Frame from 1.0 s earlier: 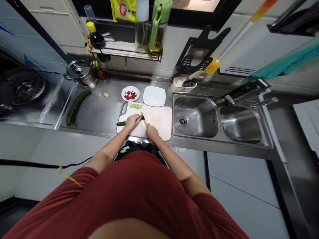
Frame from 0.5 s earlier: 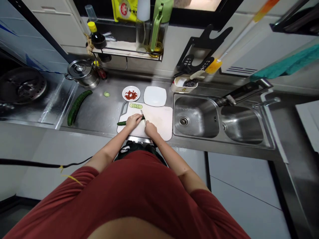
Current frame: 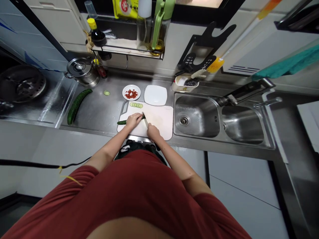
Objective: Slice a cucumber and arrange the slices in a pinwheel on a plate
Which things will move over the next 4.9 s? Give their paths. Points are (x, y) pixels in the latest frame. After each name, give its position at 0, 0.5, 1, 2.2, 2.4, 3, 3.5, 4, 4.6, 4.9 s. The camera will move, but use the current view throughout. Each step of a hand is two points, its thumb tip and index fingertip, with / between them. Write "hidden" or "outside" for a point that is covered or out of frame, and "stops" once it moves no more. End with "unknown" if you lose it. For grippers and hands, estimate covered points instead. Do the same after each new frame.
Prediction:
kitchen knife with black handle: (147, 124) (146, 122) (145, 121) (145, 119) (146, 121) (147, 125) (148, 127) (154, 130) (162, 119) (162, 119)
left hand: (142, 117)/(143, 115) (142, 117)/(144, 115) (142, 117)/(144, 115) (142, 117)/(144, 116) (142, 117)/(144, 116) (142, 117)/(144, 116) (142, 117)/(144, 116) (142, 117)/(143, 115) (140, 115)/(141, 113) (141, 111)/(142, 108)
right hand: (150, 129)/(148, 127) (149, 128)/(147, 126) (148, 128)/(147, 125) (148, 126)/(146, 123) (149, 128)/(147, 125) (150, 132)/(149, 130) (151, 135)/(150, 132) (156, 132)/(156, 131) (164, 124)/(162, 117) (164, 124)/(162, 117)

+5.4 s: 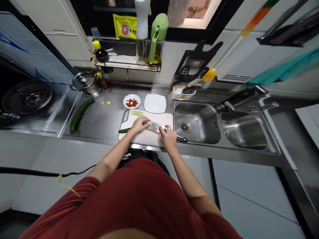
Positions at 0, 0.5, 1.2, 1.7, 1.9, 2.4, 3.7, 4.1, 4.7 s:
kitchen knife with black handle: (161, 130) (163, 132) (164, 133) (164, 132) (164, 132) (165, 132) (154, 130) (150, 130) (148, 129)
thin cucumber slice: (150, 123) (152, 123) (143, 114) stops
left hand: (150, 123)/(151, 121) (150, 122)/(150, 121) (141, 115)/(142, 112) (142, 115)/(142, 114) (142, 115)/(142, 114) (141, 115)/(142, 113) (141, 124)/(142, 123) stops
right hand: (163, 132)/(160, 127) (165, 135)/(163, 130) (167, 137)/(165, 132) (167, 137)/(165, 131) (167, 137)/(165, 131) (167, 135)/(166, 131) (155, 134)/(155, 133) (152, 134)/(152, 133) (151, 135)/(150, 133)

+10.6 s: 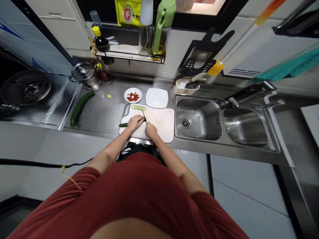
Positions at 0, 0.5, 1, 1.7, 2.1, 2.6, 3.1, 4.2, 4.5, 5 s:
kitchen knife with black handle: (146, 121) (147, 126) (146, 122) (147, 125) (146, 122) (147, 125) (149, 129) (161, 127) (161, 126) (163, 129)
left hand: (143, 119)/(145, 118) (144, 120)/(145, 119) (143, 120)/(145, 119) (143, 120)/(145, 118) (143, 120)/(145, 118) (143, 120)/(144, 118) (143, 120)/(145, 118) (141, 117)/(142, 114) (146, 115)/(146, 113) (152, 122)/(153, 120)
right hand: (148, 128)/(147, 126) (150, 133)/(149, 131) (149, 129)/(147, 127) (150, 133)/(149, 131) (149, 128)/(147, 126) (150, 132)/(149, 130) (152, 137)/(150, 134) (164, 132)/(163, 129) (164, 130)/(162, 126) (164, 133)/(163, 129)

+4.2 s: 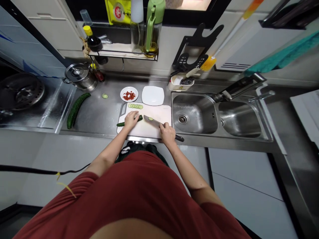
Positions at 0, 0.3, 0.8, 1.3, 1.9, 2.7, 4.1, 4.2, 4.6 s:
kitchen knife with black handle: (159, 124) (159, 123) (161, 126) (162, 128) (163, 128) (163, 127) (149, 121) stops
thin cucumber slice: (151, 119) (150, 117) (151, 120) (142, 109) (143, 107) stops
left hand: (139, 115)/(139, 112) (143, 113)/(143, 111) (150, 119)/(151, 117) (140, 110)/(141, 108) (141, 107)/(142, 106) (141, 108)/(142, 107) (140, 117)/(141, 116) (141, 118)/(142, 117) (140, 115)/(141, 115)
right hand: (162, 129)/(160, 125) (162, 127)/(160, 123) (162, 130)/(161, 126) (165, 132)/(164, 128) (166, 132)/(165, 128) (165, 131)/(165, 126) (151, 125)/(151, 125) stops

